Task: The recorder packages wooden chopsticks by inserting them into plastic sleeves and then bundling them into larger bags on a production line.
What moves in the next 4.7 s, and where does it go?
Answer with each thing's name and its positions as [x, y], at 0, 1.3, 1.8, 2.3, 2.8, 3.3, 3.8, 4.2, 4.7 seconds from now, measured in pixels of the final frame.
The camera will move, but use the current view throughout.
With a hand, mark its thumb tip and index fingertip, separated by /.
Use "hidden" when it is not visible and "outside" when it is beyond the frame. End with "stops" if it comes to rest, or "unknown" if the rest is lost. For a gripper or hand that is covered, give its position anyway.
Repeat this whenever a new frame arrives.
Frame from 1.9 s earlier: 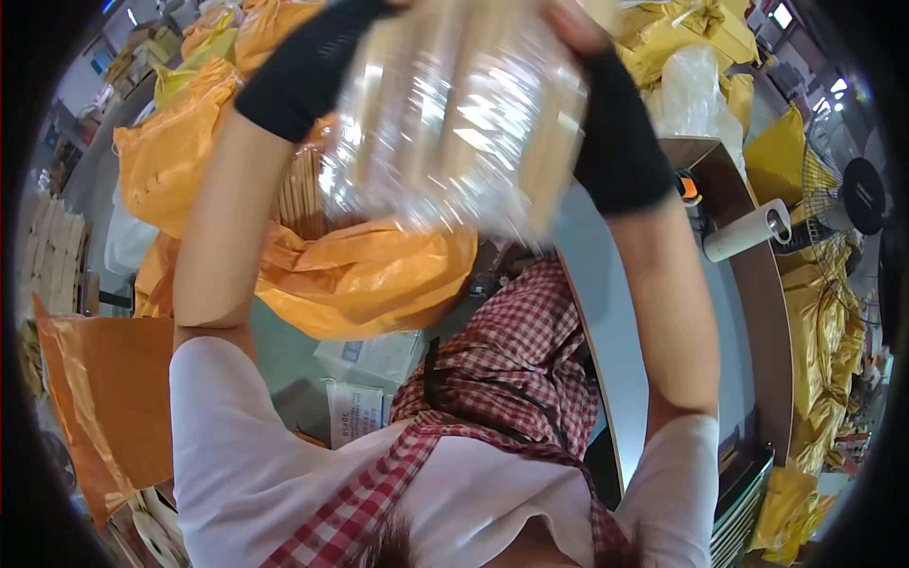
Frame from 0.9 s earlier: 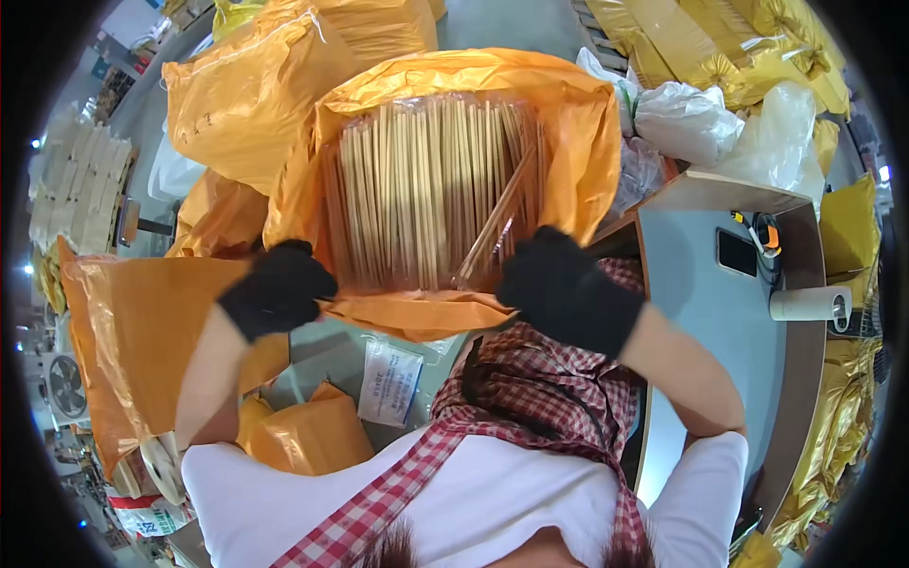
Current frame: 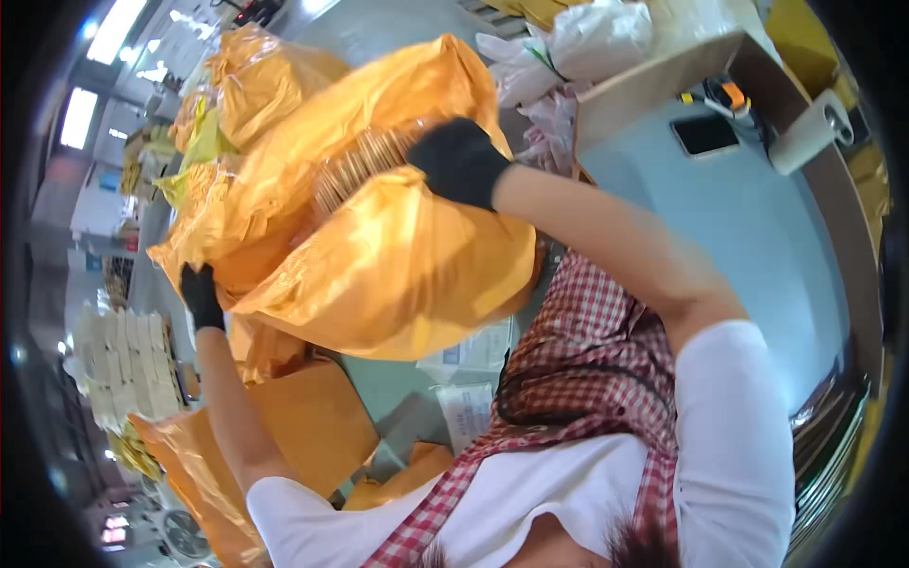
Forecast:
large orange woven sack: [376, 220] [437, 161] stops
left hand: [221, 273]/[217, 267] [747, 237]/[774, 218] [751, 347]/[768, 334] [752, 348]/[764, 342] [795, 288]/[790, 282] [798, 288]/[793, 286] [801, 289]/[794, 288] [803, 285]/[797, 286] [801, 281]/[795, 281]
right hand: [437, 183]/[433, 176] [768, 340]/[769, 343] [774, 349]/[785, 353] [801, 385]/[802, 380] [794, 324]/[790, 323] [775, 316]/[770, 321] [778, 318]/[773, 322] stops

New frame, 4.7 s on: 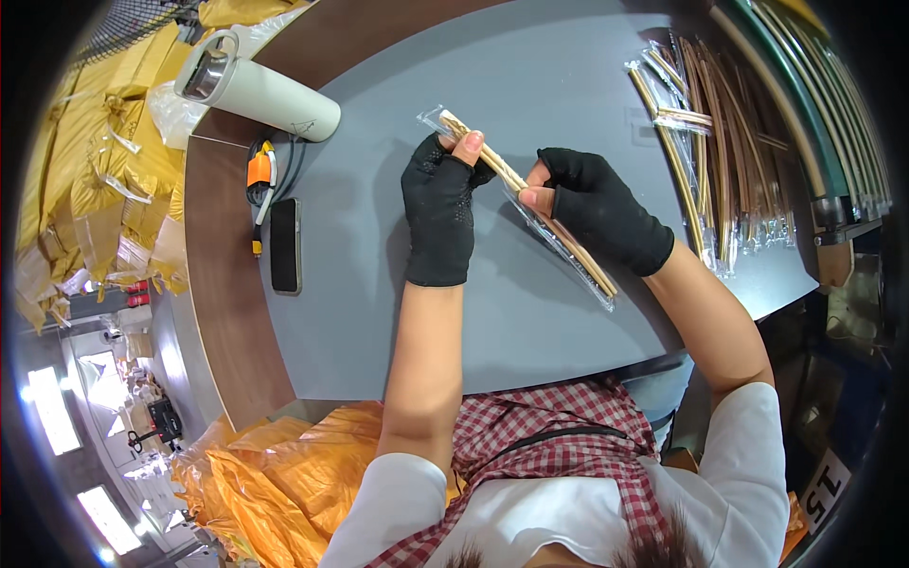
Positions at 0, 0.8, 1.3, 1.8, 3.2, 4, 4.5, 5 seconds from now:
chopstick pair in clear sleeve: [527, 199] [522, 192] [523, 195] [526, 204] [482, 218] [492, 220] stops
chopstick pair in clear sleeve: hidden hidden hidden hidden hidden [624, 93] [534, 199] [524, 197]
left hand: [470, 133]/[471, 142] [475, 135]/[487, 138] [458, 131]/[467, 130] [494, 146]/[488, 128] [463, 159]/[437, 129] [439, 141]/[421, 122] [439, 135]/[434, 125] [522, 161]/[514, 171]
right hand: [526, 195]/[538, 205] [527, 194]/[541, 207] [527, 200]/[542, 208] [531, 199]/[543, 206] [508, 273]/[496, 242] [651, 93]/[640, 73] [498, 81]/[508, 87] [485, 104]/[489, 108]

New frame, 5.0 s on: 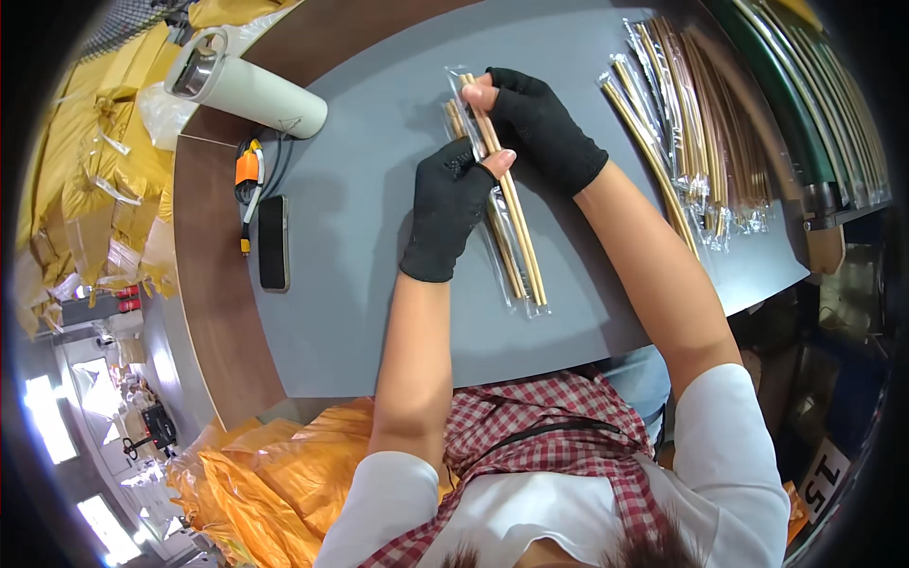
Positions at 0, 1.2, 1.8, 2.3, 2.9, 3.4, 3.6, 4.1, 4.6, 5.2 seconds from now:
chopstick pair in clear sleeve: [489, 200] [489, 200] [489, 200] [475, 202] [473, 198] [465, 196] [447, 194] [426, 195] [412, 197] [412, 197]
chopstick pair in clear sleeve: [507, 189] [451, 174] [446, 190] [520, 177] [503, 190] [481, 192] [464, 190] [440, 193] [429, 192] [429, 192]
chopstick pair in clear sleeve: hidden hidden hidden hidden [655, 170] [655, 170] [655, 170] [655, 170] [593, 73] [521, 195]
left hand: [504, 153]/[497, 163] [435, 135]/[438, 141] [396, 133]/[409, 137] [477, 154]/[448, 159] [467, 150]/[446, 163] [455, 149]/[437, 154] [441, 150]/[425, 146] [434, 154]/[429, 137] [470, 142]/[463, 127] [519, 161]/[521, 163]
right hand: [466, 98]/[471, 102] [456, 124]/[456, 130] [447, 180]/[452, 178] [524, 137]/[533, 134] [503, 159]/[494, 144] [485, 172]/[482, 161] [473, 182]/[466, 161] [531, 121]/[534, 99] [582, 82]/[600, 75] [502, 120]/[504, 124]

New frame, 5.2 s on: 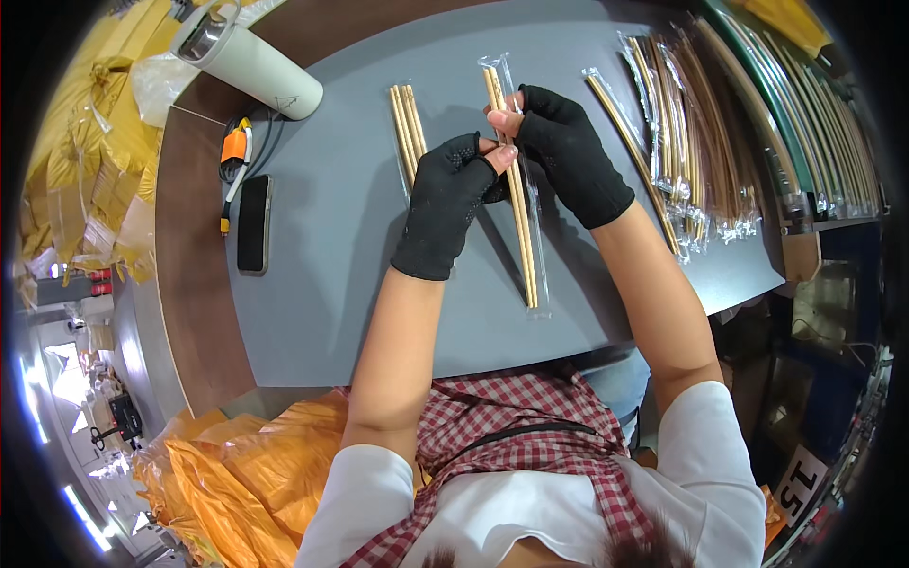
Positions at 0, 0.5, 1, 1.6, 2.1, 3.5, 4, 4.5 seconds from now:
chopstick pair in clear sleeve: [514, 185] [509, 191] [507, 187] [504, 178] [511, 179] [488, 203] [480, 209] [471, 210]
left hand: [513, 153]/[514, 156] [511, 155]/[502, 162] [512, 164]/[498, 165] [504, 156]/[498, 156] [502, 150]/[503, 148] [450, 126]/[454, 126] [448, 126]/[454, 126] [440, 126]/[438, 133]
right hand: [500, 112]/[501, 117] [498, 114]/[503, 118] [497, 113]/[506, 121] [499, 113]/[501, 117] [492, 120]/[498, 122] [473, 152]/[488, 155] [470, 152]/[477, 159] [461, 174]/[469, 173]

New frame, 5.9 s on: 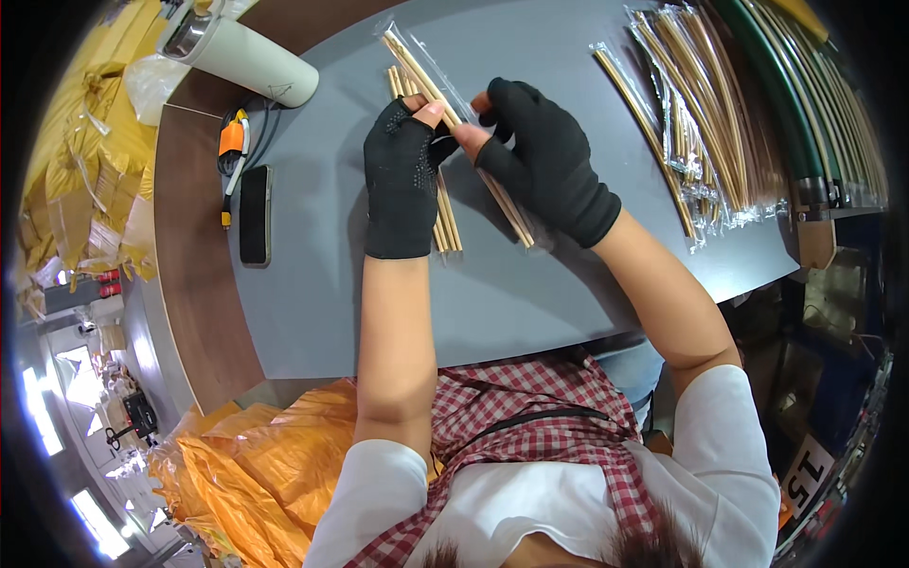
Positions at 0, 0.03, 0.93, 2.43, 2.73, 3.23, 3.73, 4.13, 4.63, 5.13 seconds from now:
chopstick pair in clear sleeve: [460, 135] [462, 135] [473, 158] [454, 141] [458, 132] [457, 131] [455, 132] [464, 130] [471, 130] [476, 133]
left hand: [433, 103]/[439, 100] [436, 101]/[443, 98] [434, 95]/[431, 104] [399, 100]/[407, 93] [420, 92]/[432, 92] [428, 99]/[430, 99] [428, 98]/[433, 102] [440, 100]/[436, 104] [444, 97]/[443, 100] [443, 97]/[448, 102]
right hand: [477, 137]/[491, 118] [478, 131]/[493, 113] [472, 142]/[479, 152] [479, 151]/[482, 156] [475, 152]/[488, 153] [474, 148]/[480, 147] [476, 144]/[481, 151] [480, 139]/[488, 144] [477, 139]/[482, 147] [482, 133]/[479, 144]

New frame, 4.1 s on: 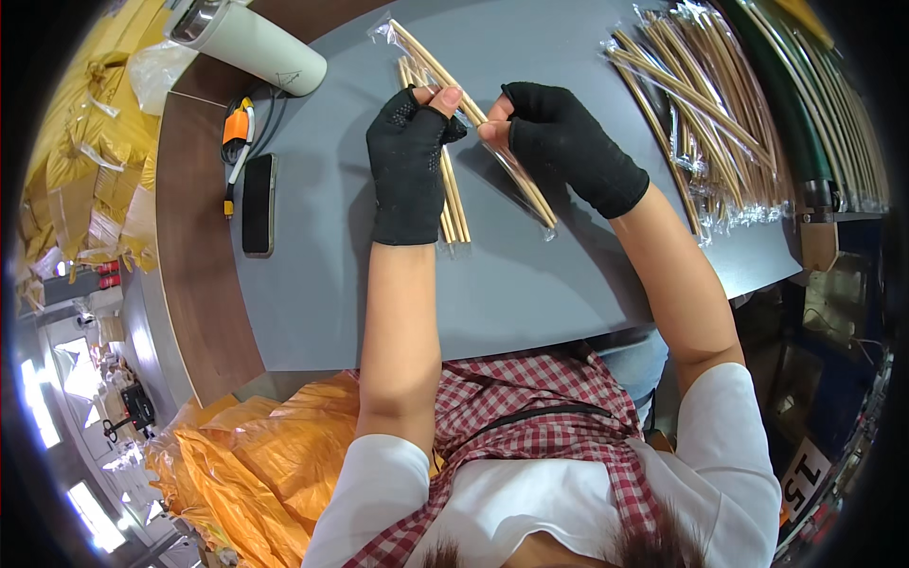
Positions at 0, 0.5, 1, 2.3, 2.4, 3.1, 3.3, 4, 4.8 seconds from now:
chopstick pair in clear sleeve: [476, 121] [483, 121] [488, 123] [479, 150] [484, 147] [506, 132] [496, 136] [443, 154] [450, 152]
chopstick pair in clear sleeve: [696, 99] [696, 99] [696, 99] [696, 99] [696, 99] [696, 99] [696, 99] [696, 99] [564, 110]
left hand: [451, 90]/[446, 95] [455, 88]/[453, 91] [454, 87]/[459, 92] [411, 89]/[422, 82] [415, 91]/[425, 83] [396, 94]/[386, 85] [433, 107]/[417, 91] [424, 108]/[405, 94] [425, 85]/[426, 83]
right hand: [490, 131]/[498, 136] [487, 130]/[492, 139] [492, 124]/[489, 135] [483, 138]/[477, 151] [480, 139]/[478, 146] [497, 117]/[503, 101] [496, 133]/[495, 117] [463, 171]/[453, 137] [473, 90]/[465, 73]

